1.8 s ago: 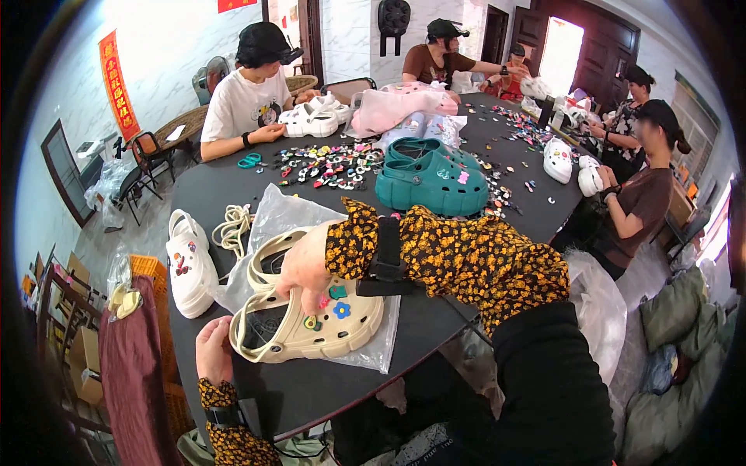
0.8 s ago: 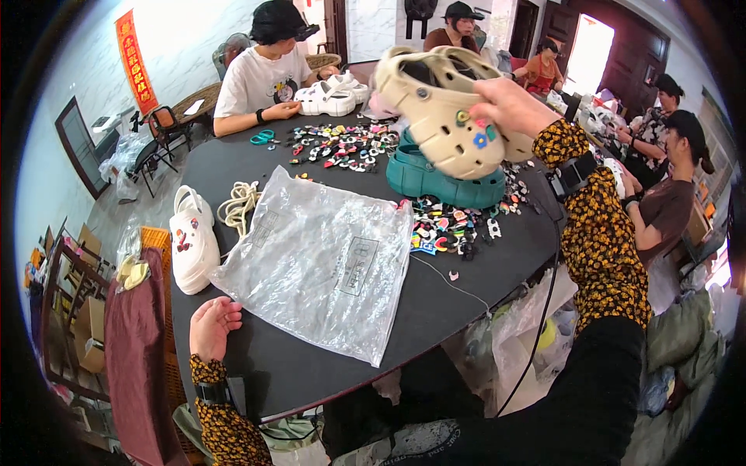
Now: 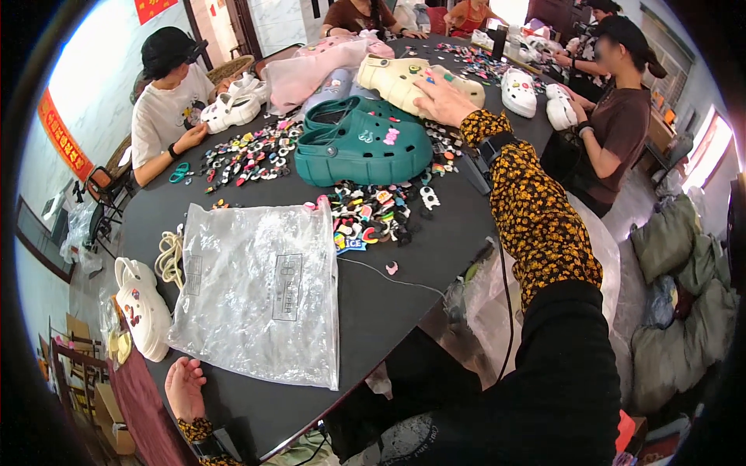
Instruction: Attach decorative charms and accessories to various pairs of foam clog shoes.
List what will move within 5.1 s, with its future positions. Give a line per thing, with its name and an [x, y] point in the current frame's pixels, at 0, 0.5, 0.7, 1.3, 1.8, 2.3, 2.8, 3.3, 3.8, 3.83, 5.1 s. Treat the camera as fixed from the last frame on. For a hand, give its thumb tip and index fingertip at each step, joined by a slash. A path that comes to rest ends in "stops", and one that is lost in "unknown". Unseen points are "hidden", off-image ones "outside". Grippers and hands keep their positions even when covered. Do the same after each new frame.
pair of beige clogs: [417, 86] [432, 103] stops
lime green clog with strawberry charm: hidden [524, 284] [524, 284] [524, 284] [527, 283] [536, 291] [558, 286] [623, 303] [521, 284] [501, 279] [341, 297]
lime green clog with rainbow charm: hidden hidden hidden hidden hidden [525, 271] [549, 259] [618, 244] [576, 193] [558, 188] [316, 232]
clear plastic shoe bag: hidden [529, 292] [529, 292] [524, 288] [526, 293] [526, 287] [549, 275] [622, 267] [590, 223] [570, 217] [331, 253]
left hand: [176, 362]/[183, 358] [163, 357]/[171, 349] [164, 357]/[171, 347] [159, 354]/[166, 345] [155, 348]/[159, 340] [183, 287]/[188, 283] [172, 327]/[178, 321] [166, 347]/[175, 341] [145, 319]/[156, 316] [145, 317]/[155, 314] [182, 341]/[186, 335]
right hand: [417, 103]/[418, 87] [535, 221]/[532, 212] [543, 283]/[544, 272] [521, 290]/[521, 298] [536, 286]/[533, 290] [548, 266]/[542, 267] [576, 252]/[571, 253] [655, 208]/[649, 206] [631, 10]/[628, 27] outside/[613, 3] [331, 219]/[318, 212]

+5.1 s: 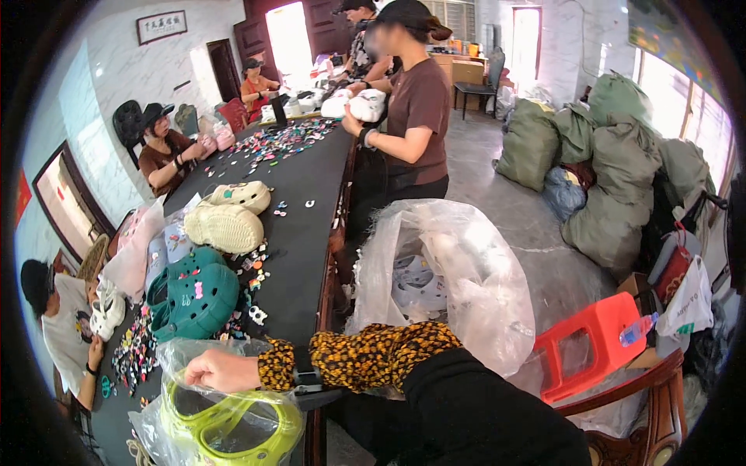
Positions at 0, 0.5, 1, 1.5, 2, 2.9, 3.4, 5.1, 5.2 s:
lime green clog with strawberry charm: [247, 433] [242, 452] [237, 461] [243, 450] [241, 456] [228, 464] [225, 454] outside outside
lime green clog with rainbow charm: [198, 400] [194, 397] [197, 394] [198, 399] [199, 395] [181, 410] [172, 396] [169, 432] [170, 429]
clear plastic shoe bag: [221, 405] [232, 412] [236, 417] [229, 401] [227, 406] [247, 391] [236, 394] [228, 449] [235, 451]
right hand: [200, 385]/[190, 384] [220, 423]/[217, 410] [203, 434]/[189, 436] [237, 404]/[223, 391] [246, 429]/[219, 414] [213, 418]/[195, 417] [210, 401]/[185, 399] [180, 453]/[174, 439] [187, 457]/[182, 444]

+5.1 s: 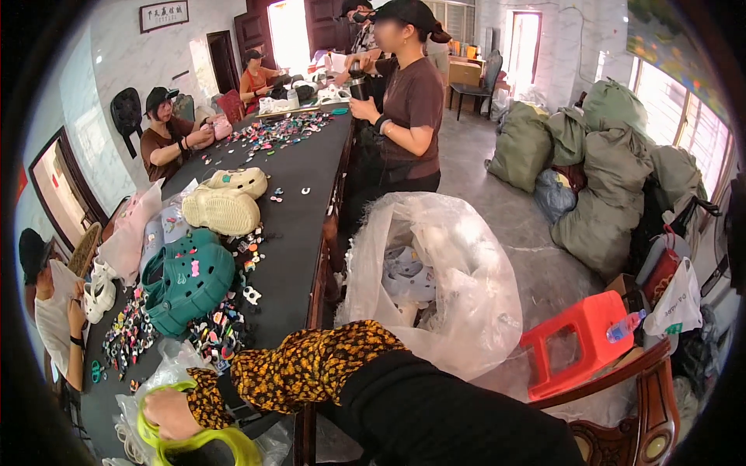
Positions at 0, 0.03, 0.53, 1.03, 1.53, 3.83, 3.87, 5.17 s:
lime green clog with strawberry charm: [210, 451] outside outside outside outside [159, 440] stops
lime green clog with rainbow charm: [157, 414] [158, 411] [178, 417] [178, 417] [178, 423] outside outside outside
right hand: [167, 434]/[162, 420] [175, 440]/[170, 425] [227, 395]/[217, 389] [268, 368]/[262, 366] [190, 422]/[184, 416] [216, 426]/[213, 424] [217, 421]/[214, 420] [251, 357]/[249, 351]

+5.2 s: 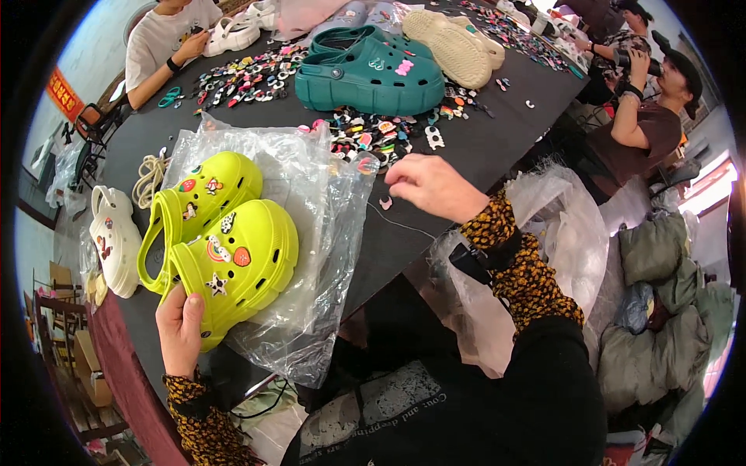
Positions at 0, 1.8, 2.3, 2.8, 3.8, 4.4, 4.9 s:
lime green clog with rainbow charm: [231, 270] hidden hidden hidden hidden [252, 228] [225, 273]
small pink charm: [386, 203] hidden hidden hidden hidden hidden [234, 92]
right hand: [395, 191]/[395, 184] [368, 177]/[363, 177] [376, 186]/[377, 185] [386, 187]/[385, 188] [396, 182]/[397, 178] [397, 188]/[397, 182] [252, 98]/[238, 75]

